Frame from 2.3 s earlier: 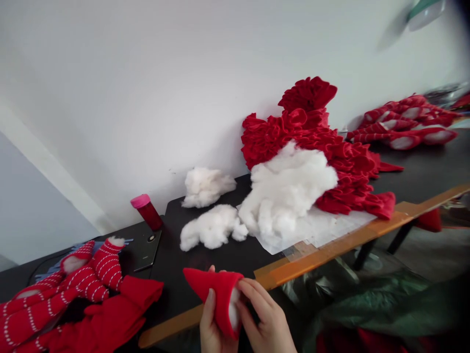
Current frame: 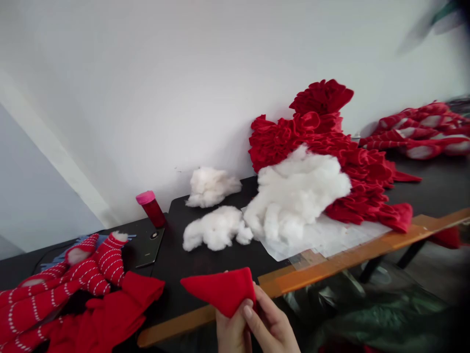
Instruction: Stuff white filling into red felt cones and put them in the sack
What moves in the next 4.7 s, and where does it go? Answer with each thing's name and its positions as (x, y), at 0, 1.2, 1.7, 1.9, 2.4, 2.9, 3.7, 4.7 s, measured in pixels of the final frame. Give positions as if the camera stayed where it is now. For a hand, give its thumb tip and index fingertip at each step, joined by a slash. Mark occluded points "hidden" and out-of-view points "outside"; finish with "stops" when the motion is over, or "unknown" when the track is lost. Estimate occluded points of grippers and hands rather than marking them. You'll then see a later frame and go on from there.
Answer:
flat red felt cone: (142, 288) (142, 288) (142, 288) (142, 288) (147, 285) (167, 259) (200, 281) (202, 269)
small tuft of white filling: (245, 235) (245, 235) (245, 235) (245, 235) (240, 230) (241, 253) (240, 254) (242, 261)
left hand: (243, 295)/(233, 275) (297, 323)/(287, 315) unknown

